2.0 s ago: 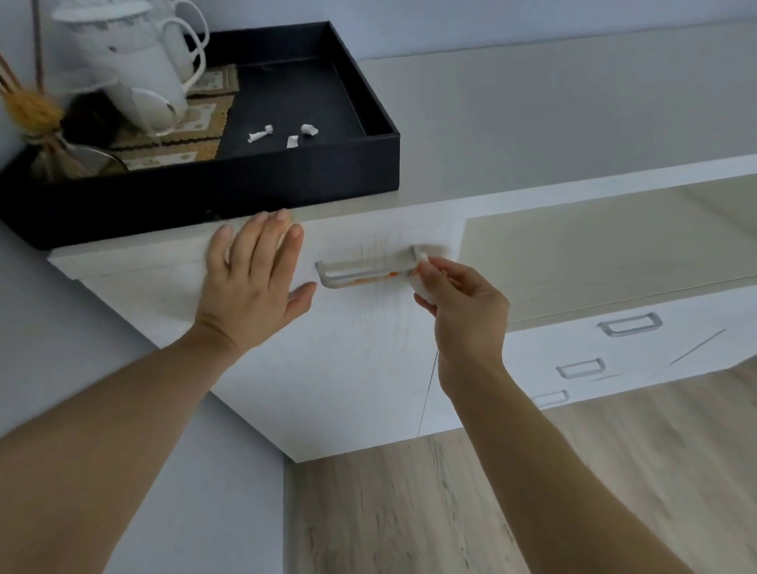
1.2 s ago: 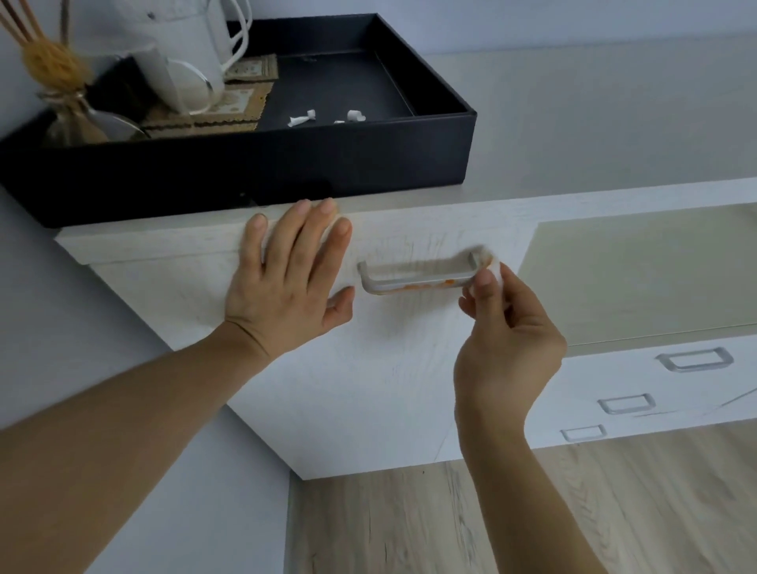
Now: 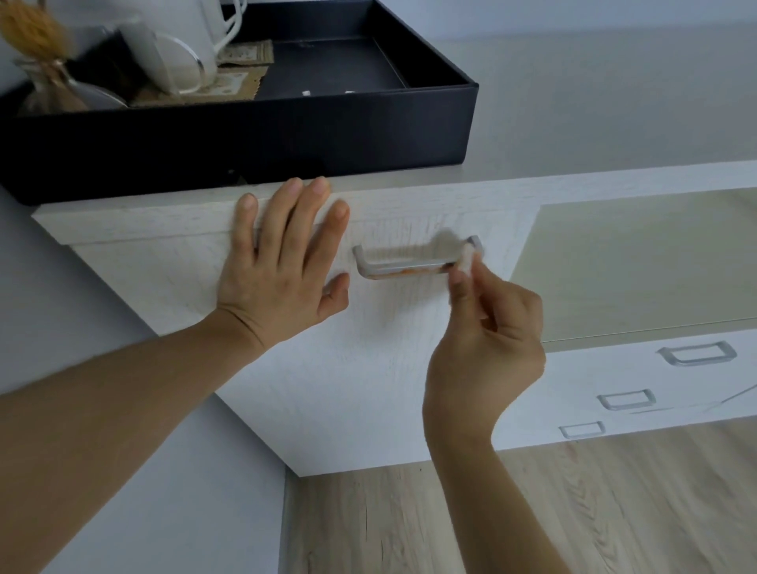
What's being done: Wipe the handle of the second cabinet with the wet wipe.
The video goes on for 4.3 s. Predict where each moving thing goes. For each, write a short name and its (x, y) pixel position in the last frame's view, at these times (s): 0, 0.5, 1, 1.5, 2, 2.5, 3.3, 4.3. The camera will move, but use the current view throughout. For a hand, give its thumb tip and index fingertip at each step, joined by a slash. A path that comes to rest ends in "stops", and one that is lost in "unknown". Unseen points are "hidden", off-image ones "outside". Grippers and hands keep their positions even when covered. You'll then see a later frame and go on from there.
white wet wipe: (465, 259) (472, 266) (474, 266) (457, 267) (472, 274) (470, 259) (422, 271) (397, 273)
right hand: (460, 268)/(468, 253) (474, 263)/(475, 259) (477, 263)/(480, 265) (447, 269)/(453, 269) (481, 262)/(484, 269) (463, 271)/(479, 250) (424, 277)/(431, 261) (398, 280)/(403, 268)

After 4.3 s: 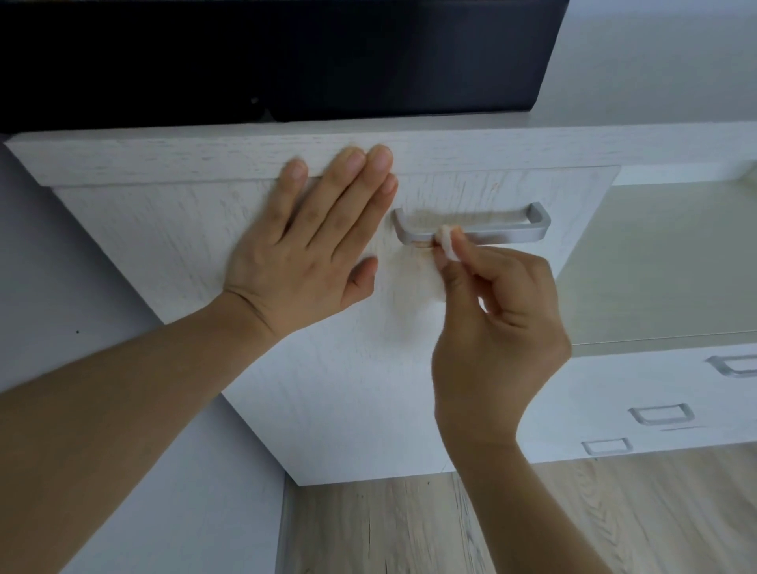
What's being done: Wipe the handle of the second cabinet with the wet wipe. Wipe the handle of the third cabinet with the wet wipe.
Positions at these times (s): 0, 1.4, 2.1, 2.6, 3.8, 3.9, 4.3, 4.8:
white wet wipe: (446, 243) (425, 250) (376, 249) (558, 235) hidden hidden hidden hidden
left hand: (370, 243)/(381, 163) (364, 248)/(376, 176) (369, 241)/(346, 163) (364, 249)/(352, 165) unknown
right hand: (447, 251)/(454, 236) (426, 254)/(422, 249) (393, 234)/(399, 248) (597, 196)/(598, 212) unknown

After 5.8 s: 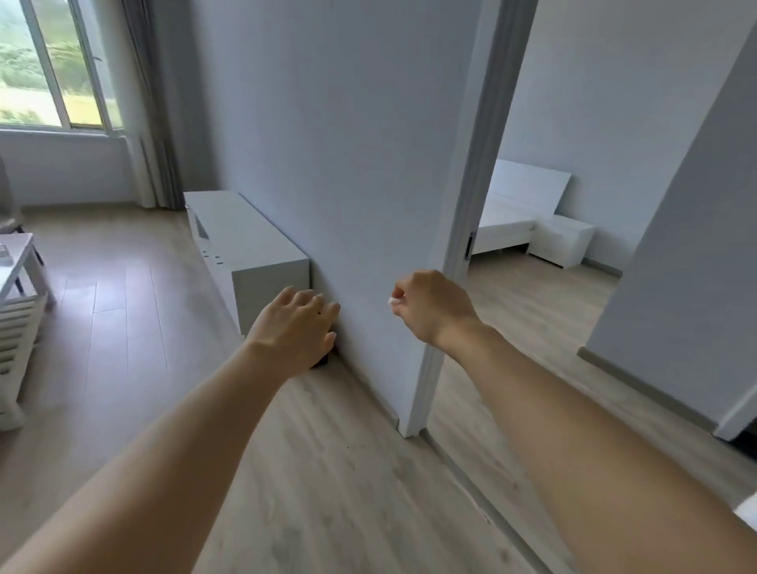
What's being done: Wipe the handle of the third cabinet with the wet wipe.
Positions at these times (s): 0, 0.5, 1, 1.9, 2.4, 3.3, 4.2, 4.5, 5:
white wet wipe: (394, 302) (249, 219) (173, 179) (158, 171) (178, 199) (216, 245) (215, 260) stops
left hand: (340, 325)/(339, 298) (210, 227)/(213, 210) (145, 187)/(152, 176) (136, 176)/(142, 171) (161, 204)/(171, 203) (208, 246)/(216, 238) (221, 257)/(219, 247) stops
right hand: (397, 294)/(399, 300) (250, 214)/(253, 219) (173, 176)/(177, 180) (157, 170)/(160, 173) (178, 197)/(181, 200) (216, 243)/(217, 246) (215, 259)/(216, 257) stops

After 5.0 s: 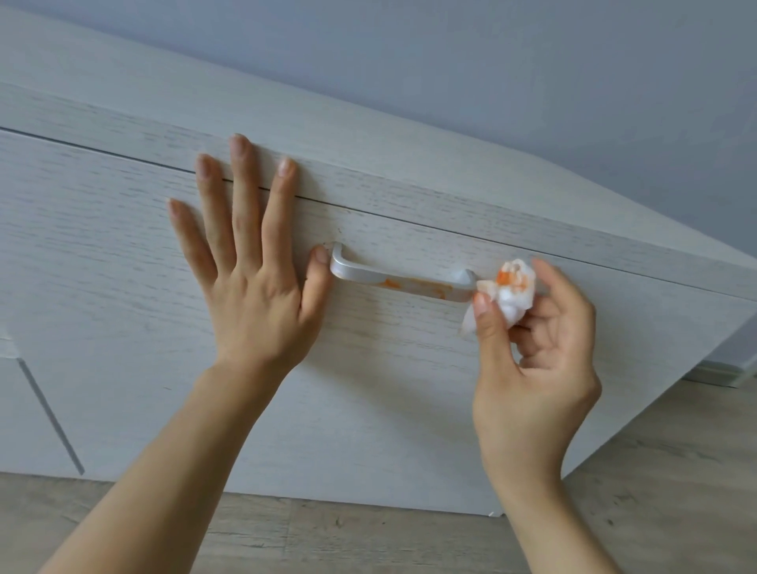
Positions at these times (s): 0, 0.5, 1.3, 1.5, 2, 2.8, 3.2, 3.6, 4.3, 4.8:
white wet wipe: (505, 293) (472, 304) (472, 302) (469, 312) (468, 298) (437, 287) (479, 298) (454, 292) (453, 294) (466, 286)
left hand: (317, 229)/(271, 149) (320, 228)/(272, 152) (323, 230)/(269, 151) (323, 229)/(271, 151) (324, 238)/(274, 158) (323, 236)/(273, 159) (325, 237)/(275, 159) (325, 239)/(273, 162) (326, 239)/(272, 164) (319, 253)/(277, 179)
right hand: (486, 295)/(525, 266) (467, 306)/(481, 284) (464, 305)/(491, 272) (463, 312)/(486, 286) (466, 302)/(489, 276) (452, 294)/(461, 274) (482, 303)/(497, 278) (472, 297)/(473, 280) (457, 287)/(458, 271) (474, 288)/(477, 268)

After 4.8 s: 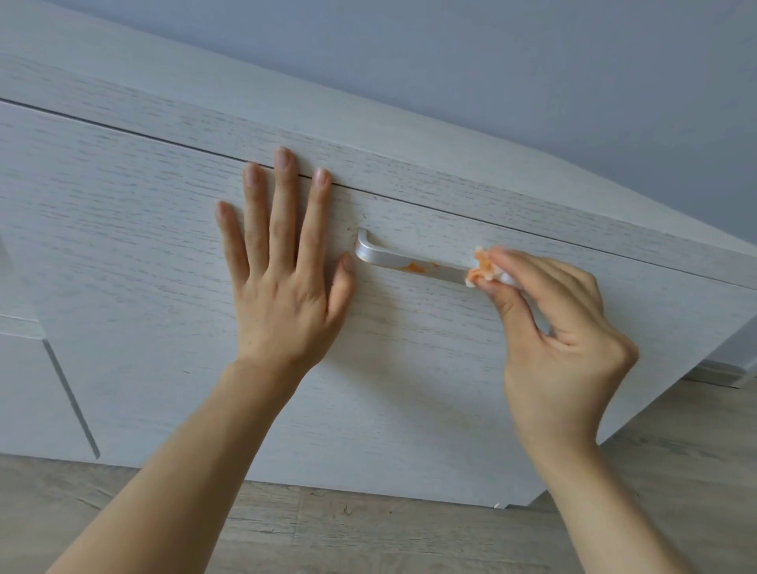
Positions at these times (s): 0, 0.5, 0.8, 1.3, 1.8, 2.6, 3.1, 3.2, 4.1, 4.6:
white wet wipe: (487, 271) (429, 266) (466, 276) (452, 261) (405, 258) (431, 255) (373, 247) (410, 253) (376, 242) (343, 227)
left hand: (341, 238)/(304, 164) (346, 255)/(313, 185) (349, 258)/(312, 183) (359, 260)/(315, 185) (359, 259)/(316, 186) (349, 261)/(317, 187) (346, 260)/(316, 189) (344, 260)/(317, 188) (321, 249)/(279, 183) (323, 251)/(282, 184)
right hand: (495, 273)/(499, 253) (445, 261)/(443, 247) (476, 277)/(482, 255) (454, 264)/(457, 244) (418, 255)/(416, 236) (433, 257)/(438, 236) (380, 246)/(383, 230) (403, 256)/(412, 235) (353, 223)/(356, 223) (341, 212)/(335, 193)

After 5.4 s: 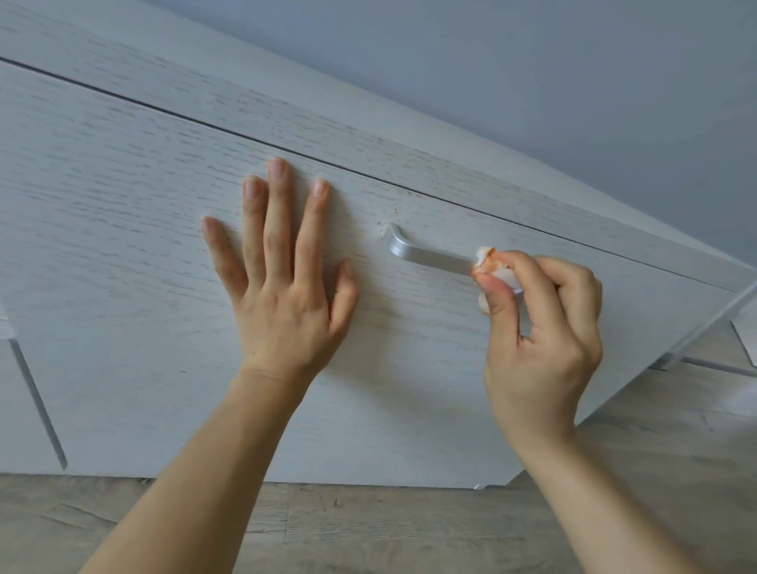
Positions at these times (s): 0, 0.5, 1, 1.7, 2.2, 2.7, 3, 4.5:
white wet wipe: (493, 273) (502, 290) (423, 265) (15, 295) outside outside outside outside
left hand: (336, 249)/(303, 174) (337, 260)/(300, 178) (276, 313)/(264, 230) outside outside outside outside outside
right hand: (498, 264)/(493, 258) (524, 262)/(522, 253) (413, 256)/(420, 231) outside outside outside outside outside

